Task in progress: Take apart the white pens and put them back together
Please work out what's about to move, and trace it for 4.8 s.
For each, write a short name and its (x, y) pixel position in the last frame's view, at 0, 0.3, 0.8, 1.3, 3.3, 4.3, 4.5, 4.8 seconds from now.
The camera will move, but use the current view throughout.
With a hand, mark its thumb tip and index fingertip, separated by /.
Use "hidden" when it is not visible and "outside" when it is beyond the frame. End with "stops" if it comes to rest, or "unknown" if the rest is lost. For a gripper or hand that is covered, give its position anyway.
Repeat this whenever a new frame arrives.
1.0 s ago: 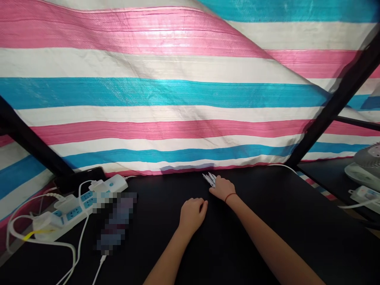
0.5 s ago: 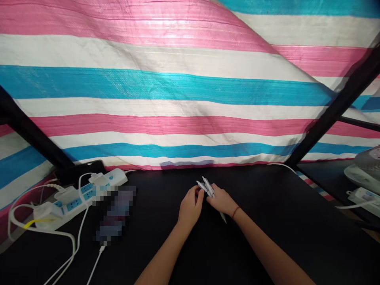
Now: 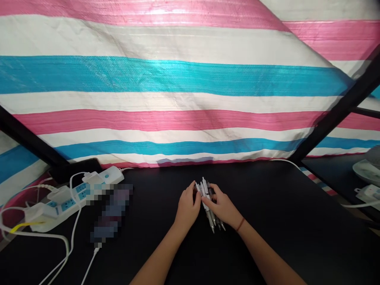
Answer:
bunch of white pens: (210, 205) (206, 208) (205, 211) (205, 216) (186, 211) stops
white pen with gray grip: hidden hidden hidden hidden (205, 191) (208, 184) stops
left hand: (198, 192)/(197, 181) (199, 192)/(199, 183) (200, 195)/(194, 180) (207, 202)/(208, 188) (198, 192)/(199, 196) (193, 187)/(196, 186) stops
right hand: (205, 196)/(205, 187) (206, 198)/(205, 191) (207, 202)/(205, 197) (211, 203)/(208, 198) unknown

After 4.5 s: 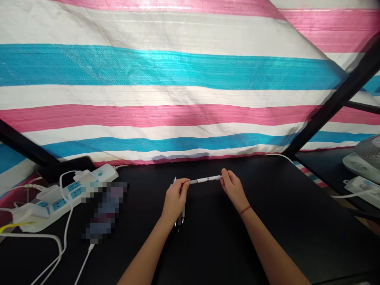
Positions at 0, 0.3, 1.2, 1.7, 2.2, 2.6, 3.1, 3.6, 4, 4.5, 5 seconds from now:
white pen with gray grip: (204, 180) (203, 179) (202, 178) (206, 167) (208, 166) (204, 169) (201, 176) (200, 176) stops
left hand: (188, 183)/(191, 182) (188, 183)/(190, 181) (186, 182)/(189, 181) (176, 178)/(179, 178) (174, 176)/(175, 172) (176, 177)/(178, 174) (182, 180)/(185, 177) stops

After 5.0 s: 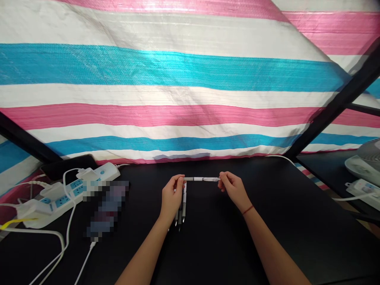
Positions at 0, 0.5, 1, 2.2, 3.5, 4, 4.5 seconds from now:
white pen with gray grip: (201, 179) (201, 178) (207, 182) (210, 183) (212, 185) stops
left hand: (182, 179)/(184, 177) (182, 179)/(185, 177) (195, 186)/(198, 187) (205, 195)/(206, 191) (210, 200)/(213, 197) (210, 201)/(213, 198) (212, 203)/(215, 203)
right hand: (220, 174)/(219, 180) (219, 175)/(218, 177) (224, 171)/(222, 174) (215, 178)/(221, 168) (213, 180)/(219, 169) (214, 180)/(218, 169) (214, 181)/(216, 170)

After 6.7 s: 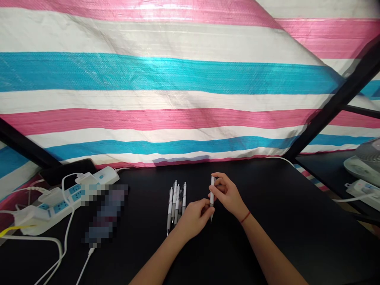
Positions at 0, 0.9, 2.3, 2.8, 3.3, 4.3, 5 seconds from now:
white pen with gray grip: (212, 196) (203, 184) (214, 183) (214, 182) stops
white pen with gray grip: (184, 201) (184, 201) hidden hidden (188, 194) (197, 188) (197, 186)
left hand: (212, 208)/(214, 213) (201, 193)/(203, 191) (190, 194)/(188, 194) (189, 197)/(187, 196) (188, 197)/(188, 191) (194, 187)/(194, 183) (186, 181)/(187, 179)
right hand: (211, 187)/(212, 176) (207, 191)/(214, 168) (217, 187)/(222, 192) (216, 188)/(220, 192) (217, 185)/(221, 193) (204, 191)/(202, 196) (206, 189)/(204, 196)

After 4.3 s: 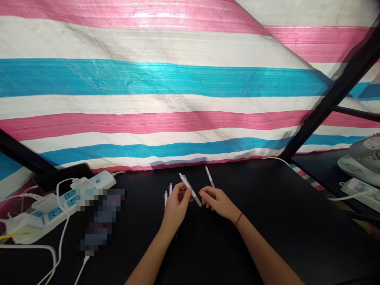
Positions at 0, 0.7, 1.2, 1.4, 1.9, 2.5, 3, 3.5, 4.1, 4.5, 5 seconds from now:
white pen with gray grip: (192, 192) (192, 189) (194, 187) (194, 186) (194, 186) (200, 197) (199, 186) stops
left hand: (191, 190)/(191, 186) (183, 184)/(184, 182) (184, 185)/(184, 185) (183, 185)/(183, 184) (180, 184)/(181, 181) (197, 192)/(200, 189) (192, 191)/(194, 189) stops
right hand: (201, 194)/(199, 199) (203, 192)/(201, 199) (205, 189)/(202, 187) (208, 185)/(206, 189) (206, 188)/(207, 188) (210, 184)/(209, 187) (217, 177)/(218, 186) stops

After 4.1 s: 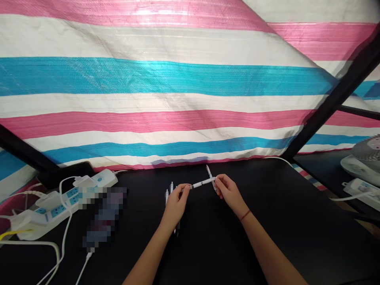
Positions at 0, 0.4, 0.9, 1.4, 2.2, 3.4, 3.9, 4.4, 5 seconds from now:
right hand: (216, 178)/(216, 184) (217, 177)/(216, 182) (217, 177)/(217, 184) (217, 177)/(221, 188) (217, 177)/(221, 189) (216, 179)/(216, 184) (215, 180)/(215, 185) (216, 179)/(216, 182) (225, 174)/(225, 175)

